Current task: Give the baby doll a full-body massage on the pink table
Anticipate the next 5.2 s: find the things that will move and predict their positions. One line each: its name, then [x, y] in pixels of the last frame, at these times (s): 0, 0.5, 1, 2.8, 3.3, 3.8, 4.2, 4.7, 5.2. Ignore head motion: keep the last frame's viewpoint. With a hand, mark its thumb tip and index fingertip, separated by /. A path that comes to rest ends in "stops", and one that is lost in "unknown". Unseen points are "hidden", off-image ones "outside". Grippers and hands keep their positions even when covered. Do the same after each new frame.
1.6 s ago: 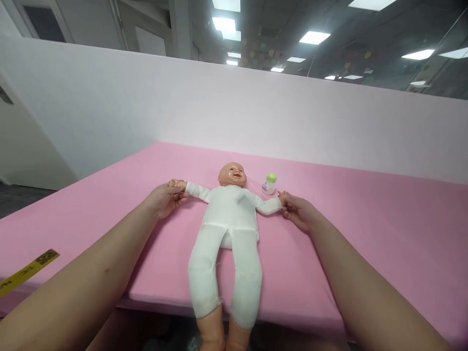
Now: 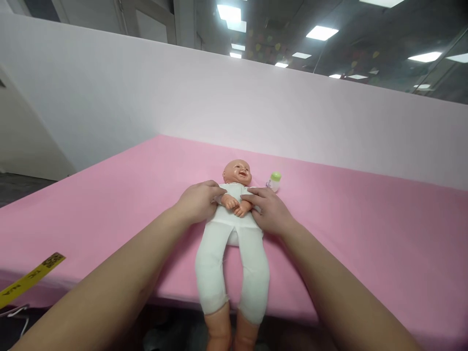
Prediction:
left hand: [213, 203]/[227, 198] [201, 182]/[197, 178] [201, 180]/[198, 177] [207, 181]/[202, 176] [223, 200]/[224, 192] [196, 178]/[193, 175] unknown
right hand: [257, 208]/[241, 200] [276, 190]/[276, 186] [275, 191]/[277, 186] [276, 191]/[288, 177] [253, 209]/[248, 203] [280, 187]/[284, 185] [281, 197]/[287, 191] [255, 205]/[248, 196] [268, 193]/[272, 181]

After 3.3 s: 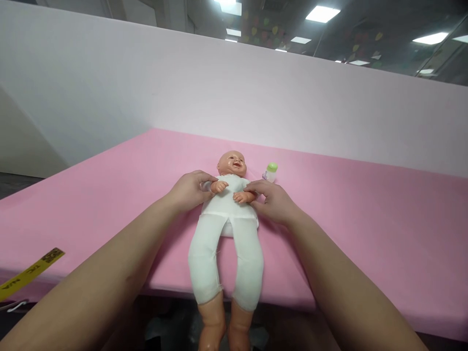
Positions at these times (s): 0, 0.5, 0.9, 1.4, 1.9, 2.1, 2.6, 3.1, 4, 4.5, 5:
left hand: [218, 192]/[219, 185] [190, 171]/[187, 168] unknown
right hand: [249, 201]/[243, 194] [277, 178]/[281, 175] [278, 188]/[284, 182] [251, 196]/[244, 187] [264, 183]/[268, 171] [277, 181]/[284, 176] [271, 181]/[279, 164] [245, 202]/[238, 198] [279, 183]/[286, 180] [249, 199]/[245, 188] [249, 202]/[245, 189]

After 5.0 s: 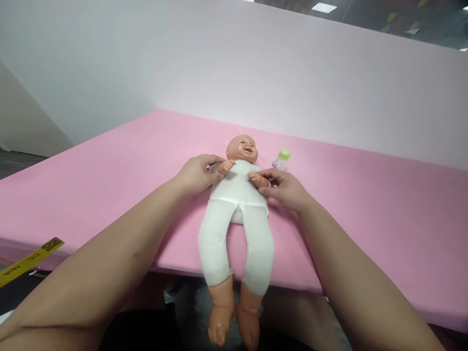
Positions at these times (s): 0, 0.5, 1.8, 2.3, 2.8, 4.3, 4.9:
left hand: [224, 174]/[227, 165] [194, 158]/[190, 153] [222, 177]/[228, 168] [198, 159]/[193, 154] [198, 155]/[193, 154] [200, 150]/[196, 148] [217, 162]/[215, 156]
right hand: [260, 189]/[255, 176] [293, 172]/[295, 170] [261, 188]/[258, 178] [294, 168]/[297, 166] [290, 167]/[298, 162] [297, 167]/[297, 166] unknown

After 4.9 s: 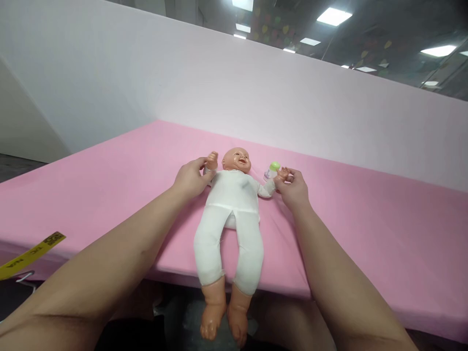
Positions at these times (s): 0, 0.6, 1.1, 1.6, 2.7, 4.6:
left hand: [213, 172]/[212, 166] [219, 185]/[227, 175] [196, 164]/[194, 163] [200, 164]/[196, 162] unknown

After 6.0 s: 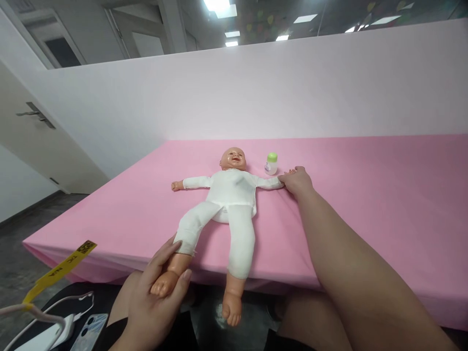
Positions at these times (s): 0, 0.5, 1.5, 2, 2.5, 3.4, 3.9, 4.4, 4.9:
right hand: [280, 178]/[294, 167] [258, 173]/[263, 156] [266, 164]/[266, 156] [281, 178]/[288, 173] [252, 177]/[249, 161] [250, 176]/[249, 166] unknown

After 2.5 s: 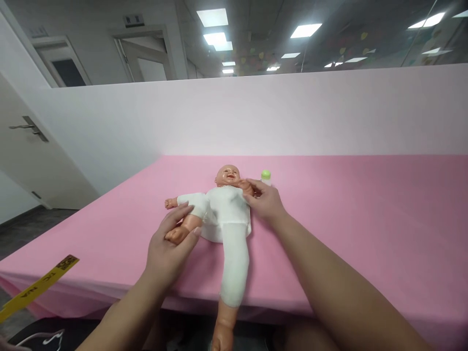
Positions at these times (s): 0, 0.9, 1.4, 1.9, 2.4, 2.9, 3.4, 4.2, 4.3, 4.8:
left hand: [198, 226]/[191, 208] [205, 221]/[198, 204] [177, 297]/[173, 263] [185, 266]/[181, 238] [207, 213]/[204, 198] [205, 237]/[193, 199] [169, 291]/[168, 245] [186, 249]/[183, 225] [195, 237]/[192, 216] [221, 214]/[218, 199]

